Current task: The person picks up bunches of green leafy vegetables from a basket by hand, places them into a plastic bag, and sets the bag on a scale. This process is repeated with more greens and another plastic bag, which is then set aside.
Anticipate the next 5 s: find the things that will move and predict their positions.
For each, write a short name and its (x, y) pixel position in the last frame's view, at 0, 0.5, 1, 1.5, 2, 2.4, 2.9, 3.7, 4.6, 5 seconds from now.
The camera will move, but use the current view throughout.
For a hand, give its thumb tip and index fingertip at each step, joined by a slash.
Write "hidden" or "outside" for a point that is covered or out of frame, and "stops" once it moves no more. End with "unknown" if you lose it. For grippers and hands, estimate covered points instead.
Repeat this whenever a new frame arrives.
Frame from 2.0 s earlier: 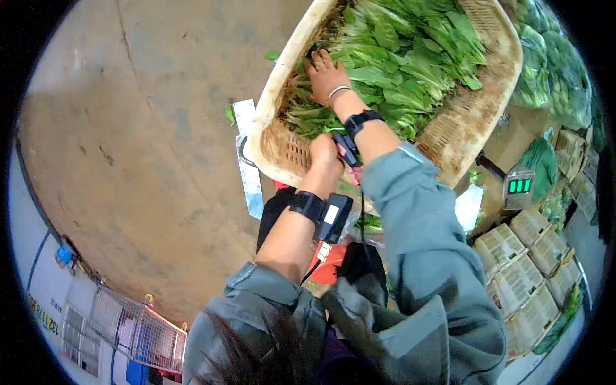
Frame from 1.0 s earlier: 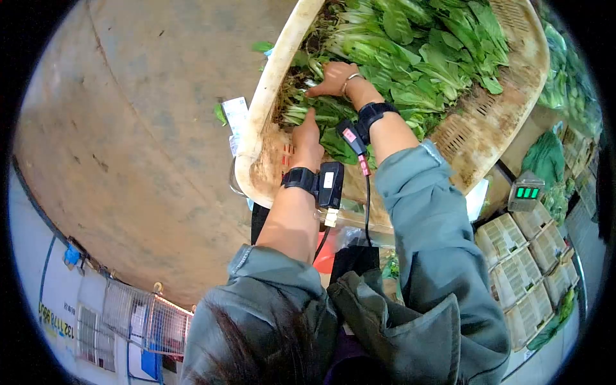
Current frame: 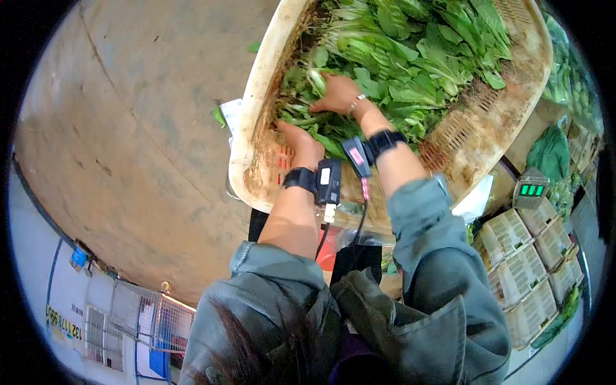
bunch of leafy greens: (327, 120) (336, 114) (374, 150) (395, 241) (420, 293) (380, 240) (354, 212) (362, 227) (356, 244) (360, 246)
clear plastic bag: (348, 241) (348, 241) (348, 241) (348, 241) (348, 241) (348, 241) (348, 241) (383, 238) (370, 219) (377, 258)
left hand: (282, 115)/(299, 111) (315, 86)/(305, 95) (315, 133)/(345, 110) (393, 212)/(373, 178) (404, 284)/(403, 274) (361, 217)/(366, 214) (339, 203)/(335, 195) (335, 210)/(326, 206) (317, 201)/(316, 196) (346, 254)/(353, 245)
right hand: (314, 112)/(330, 77) (331, 82)/(349, 61) (358, 93)/(385, 78) (428, 182)/(424, 155) (425, 279)/(426, 265) (401, 210)/(394, 201) (357, 189)/(361, 175) (351, 213)/(351, 186) (352, 216)/(355, 191) (355, 222)/(355, 195)

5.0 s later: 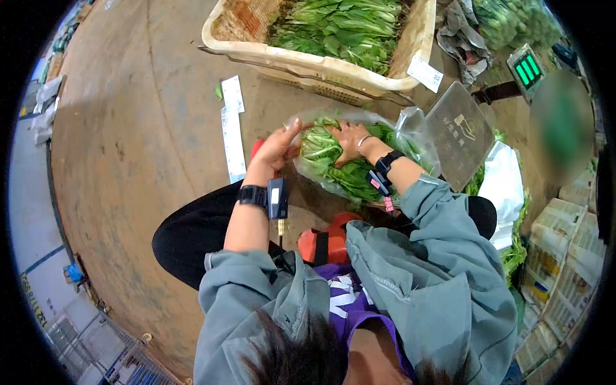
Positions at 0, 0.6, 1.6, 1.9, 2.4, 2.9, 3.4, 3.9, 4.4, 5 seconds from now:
bunch of leafy greens: (339, 162) (339, 157) (380, 185) (345, 151) (361, 157) (377, 92) hidden hidden hidden hidden
clear plastic bag: (364, 159) (371, 151) (390, 183) (396, 184) (393, 174) (356, 180) stops
left hand: (296, 114)/(312, 119) (292, 138)/(307, 138) (375, 156)/(375, 136) (347, 185)/(372, 176) (368, 200)/(380, 177) outside (339, 34)/(322, 36) (296, 13)/(301, 18) (298, 22)/(301, 22) outside
right hand: (337, 164)/(327, 121) (320, 165)/(315, 133) (449, 235)/(444, 232) (469, 258)/(451, 246) (501, 197)/(488, 183) (521, 103)/(517, 91) (371, 7)/(369, 12) (297, 15)/(297, 4) (297, 5)/outside outside

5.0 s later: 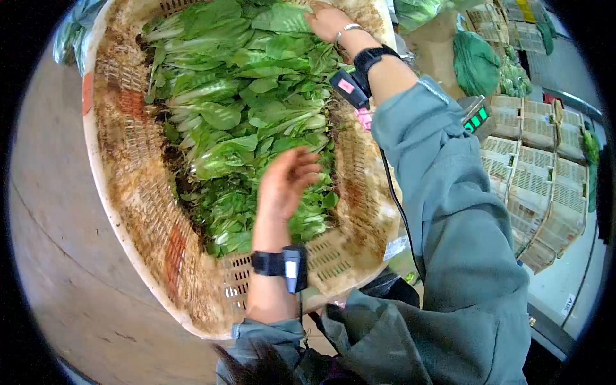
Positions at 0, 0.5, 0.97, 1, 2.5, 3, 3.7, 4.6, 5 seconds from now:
bunch of leafy greens: (284, 21) (287, 45) hidden hidden (268, 151) (258, 156) (424, 325) (368, 263) (364, 256)
left hand: (300, 150)/(314, 147) (302, 95)/(304, 92) unknown
right hand: (306, 20)/(308, 14) (290, 10)/outside unknown

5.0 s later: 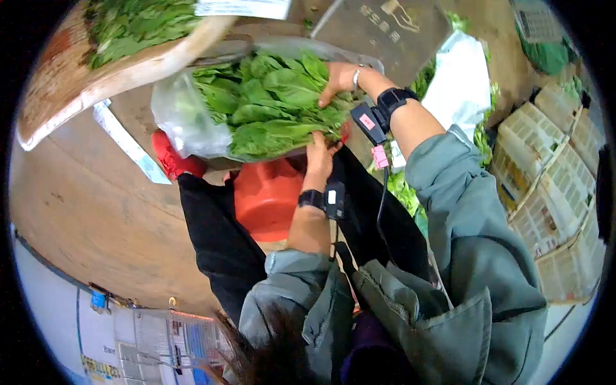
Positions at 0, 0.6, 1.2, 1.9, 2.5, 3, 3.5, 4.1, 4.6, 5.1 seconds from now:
clear plastic bag: (255, 104) (249, 105) (254, 101) (289, 101) (278, 100) (316, 114) (282, 121) (215, 129) (219, 128) (123, 139)
bunch of leafy greens: (279, 106) (319, 94) (317, 94) (317, 95) (317, 95) (299, 121) (300, 129) (252, 102) (255, 109) hidden
left hand: (316, 124)/(325, 122) (349, 109)/(356, 76) (331, 127)/(343, 77) unknown
right hand: (324, 102)/(320, 75) (351, 113)/(356, 106) (369, 87)/(370, 97) (391, 158)/(393, 153) (379, 130)/(379, 131) (451, 174)/(429, 169) (425, 165)/(419, 154) (259, 142)/(244, 100) (253, 174)/(238, 138) unknown

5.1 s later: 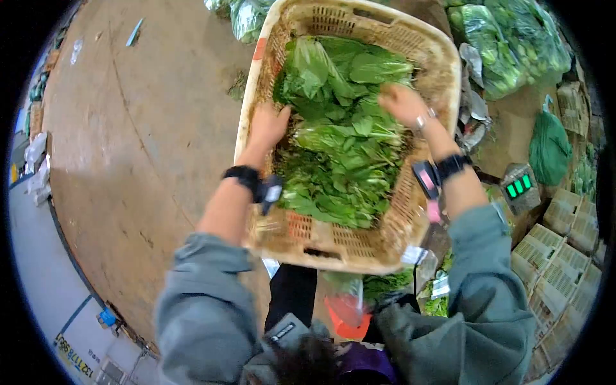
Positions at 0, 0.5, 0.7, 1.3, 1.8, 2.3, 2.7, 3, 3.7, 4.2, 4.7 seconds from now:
bunch of leafy greens: (313, 75) (309, 80) (315, 76) (318, 87) (316, 102) (330, 186) (424, 337) (375, 295) (348, 275) (349, 278) hidden
left hand: (298, 100)/(277, 92) (306, 74)/(303, 76) (327, 80)/(317, 85) (311, 73)/(305, 81) (298, 87)/(309, 90) (338, 212)/(338, 190) (402, 324)/(412, 319) (361, 297)/(359, 290) (347, 307)/(329, 290) (346, 313)/(349, 310) (307, 193)/(316, 191)
right hand: (370, 81)/(378, 72) (303, 64)/(327, 68) (321, 61)/(333, 65) (312, 75)/(332, 60) (307, 94)/(320, 68) (347, 225)/(361, 168) (407, 326)/(410, 317) (354, 286)/(355, 278) (344, 294)/(341, 273) (341, 280)/(342, 266) (367, 216)/(369, 214)

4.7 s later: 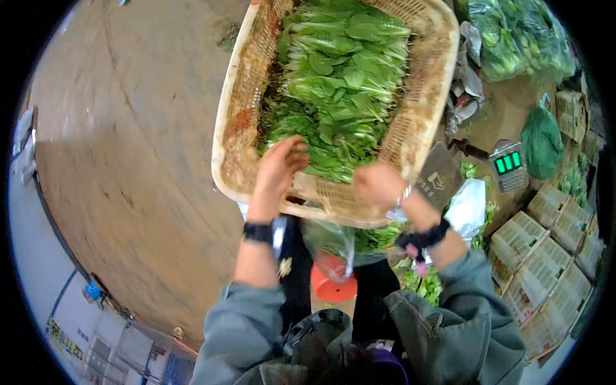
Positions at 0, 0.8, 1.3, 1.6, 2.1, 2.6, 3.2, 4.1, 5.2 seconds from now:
bunch of leafy greens: hidden hidden hidden hidden (364, 50) (373, 52) (373, 60) (368, 56) (356, 92)
left hand: (293, 132)/(302, 132) (370, 128)/(373, 132) (364, 114)/(369, 119) (358, 124)/(363, 128) (357, 121)/(363, 125) (355, 118)/(360, 122) (354, 120)/(359, 123) (360, 114)/(363, 118) (359, 92)/(370, 94)
right hand: (353, 159)/(356, 158) (377, 71)/(391, 62) (381, 61)/(396, 55) (379, 60)/(394, 53) (376, 60)/(392, 57) (373, 67)/(394, 63) (381, 77)/(394, 74) (390, 74)/(398, 68) (386, 74)/(398, 76)

